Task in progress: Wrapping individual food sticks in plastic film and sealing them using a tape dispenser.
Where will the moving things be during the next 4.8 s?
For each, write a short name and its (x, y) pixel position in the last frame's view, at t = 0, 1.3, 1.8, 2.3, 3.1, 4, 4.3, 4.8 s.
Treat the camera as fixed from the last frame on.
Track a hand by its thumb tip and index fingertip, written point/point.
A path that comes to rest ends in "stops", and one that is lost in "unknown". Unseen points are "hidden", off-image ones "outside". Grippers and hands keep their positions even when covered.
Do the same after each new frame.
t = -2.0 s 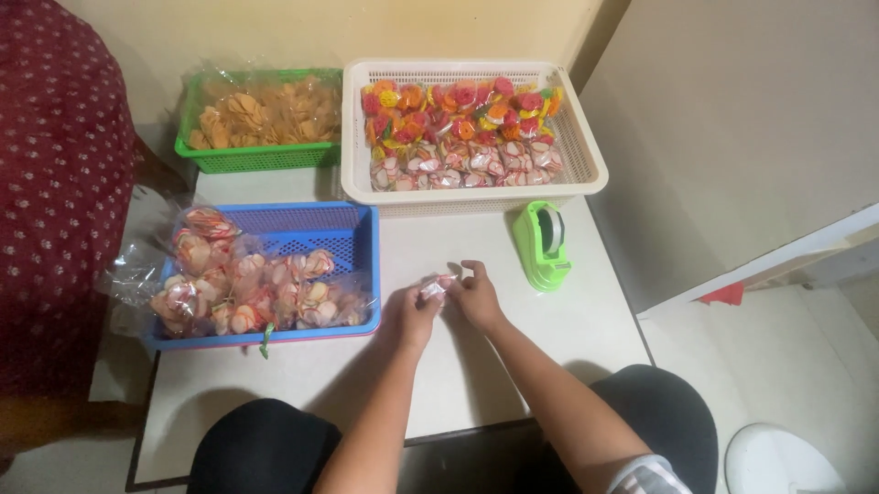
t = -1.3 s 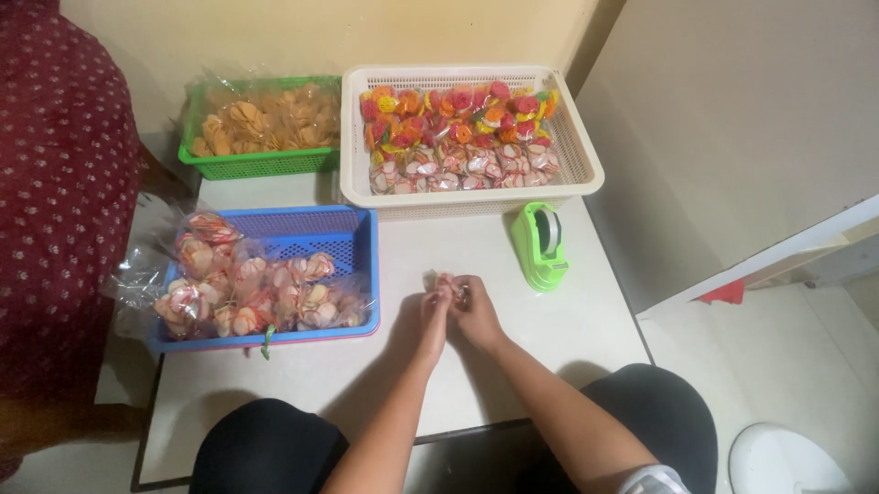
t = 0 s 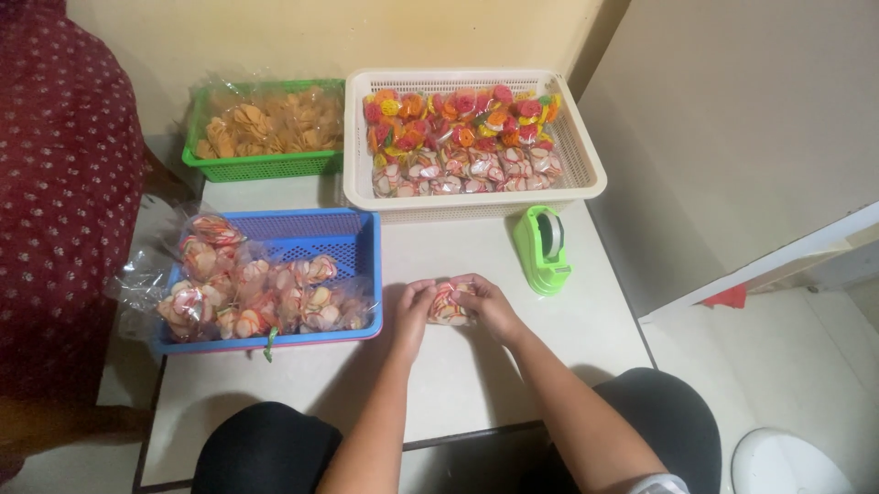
clear packet of red-and-white crackers: (449, 303) (446, 294) (440, 300) (438, 293) (405, 165) (414, 179) (416, 178) (416, 161)
left hand: (436, 289)/(436, 282) (441, 287)/(421, 285) (423, 278)/(421, 278) (439, 292)/(415, 273) (395, 171)/(373, 157) (397, 183)/(403, 175) (409, 187)/(409, 160) (327, 176)/(331, 170)
right hand: (451, 296)/(447, 282) (469, 279)/(458, 281) (459, 281)/(453, 281) (457, 298)/(461, 295) (433, 171)/(436, 154) (427, 191)/(429, 173) (436, 192)/(430, 172) (396, 190)/(380, 181)

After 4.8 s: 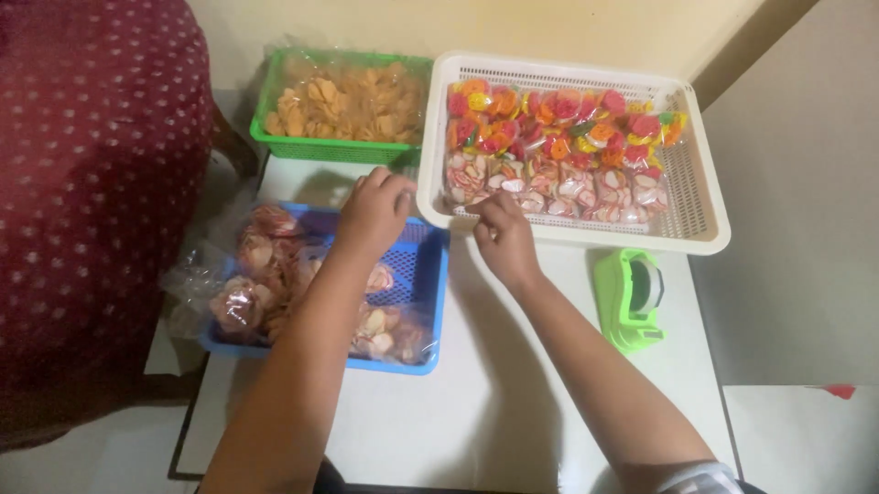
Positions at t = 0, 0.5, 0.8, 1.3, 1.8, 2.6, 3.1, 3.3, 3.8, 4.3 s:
clear packet of red-and-white crackers: (374, 277) (374, 277) (386, 283) (377, 244) (423, 235) (519, 327) (517, 354) (514, 355) (514, 358) (516, 364)
left hand: (406, 197)/(412, 190) (367, 260)/(372, 261) (369, 253)/(373, 258) (367, 225)/(372, 225) (413, 200)/(414, 194) (513, 284)/(502, 265) (505, 308)/(503, 303) (501, 309)/(499, 306) (509, 316)/(507, 310) (504, 316)/(503, 309)
right hand: (480, 224)/(466, 212) (395, 289)/(397, 280) (380, 289)/(379, 277) (408, 249)/(405, 228) (435, 226)/(440, 214) (526, 282)/(521, 281) (526, 317)/(521, 315) (519, 321)/(515, 316) stops

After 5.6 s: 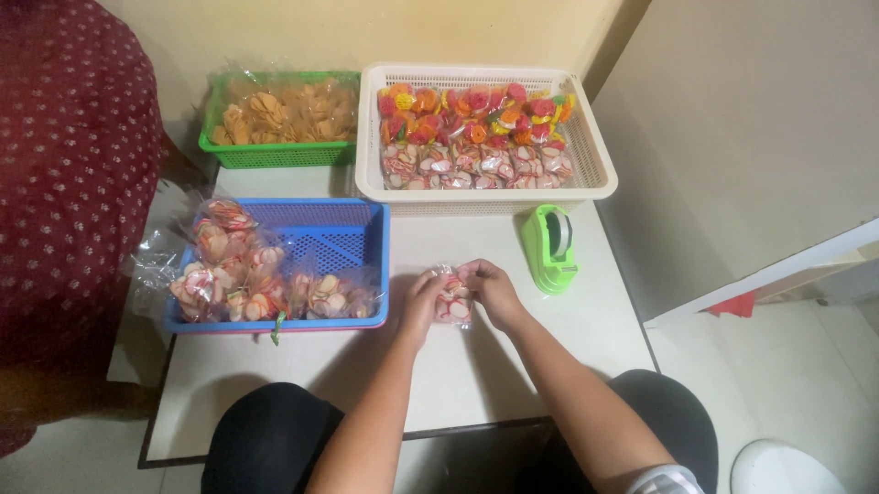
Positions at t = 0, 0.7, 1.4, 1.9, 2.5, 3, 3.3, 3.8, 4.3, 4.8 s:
clear packet of red-and-white crackers: (453, 299) (458, 302) (463, 314) (453, 313) stops
left hand: (447, 272)/(448, 274) (445, 276)/(442, 269) (462, 288)/(450, 275) (448, 287)/(448, 287) (447, 281)/(446, 282) (454, 292)/(452, 283) (458, 295)/(446, 282) (448, 296)/(448, 292) (456, 296)/(449, 282) (449, 297)/(449, 293)
right hand: (461, 278)/(456, 273) (461, 273)/(458, 273) (466, 280)/(458, 275) (453, 282)/(449, 267) (458, 285)/(455, 283) (460, 287)/(458, 289) (467, 284)/(463, 287) (459, 291)/(454, 291) (462, 288)/(458, 284) (458, 298)/(452, 294)

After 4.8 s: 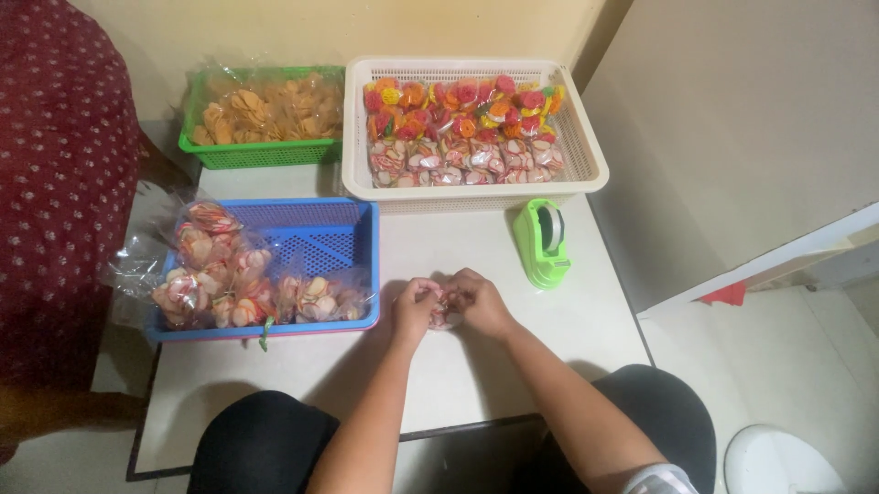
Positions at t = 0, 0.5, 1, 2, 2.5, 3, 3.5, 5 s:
clear packet of red-and-white crackers: (444, 306) (447, 305) (450, 305) (451, 304) (449, 303) (448, 298) (451, 292) (453, 291)
right hand: (450, 297)/(444, 293) (459, 301)/(450, 291) (456, 295)/(452, 290) (557, 255)/(561, 255) (562, 270)/(569, 267) (556, 283)/(571, 278) (455, 276)/(447, 275) (453, 281)/(467, 269)

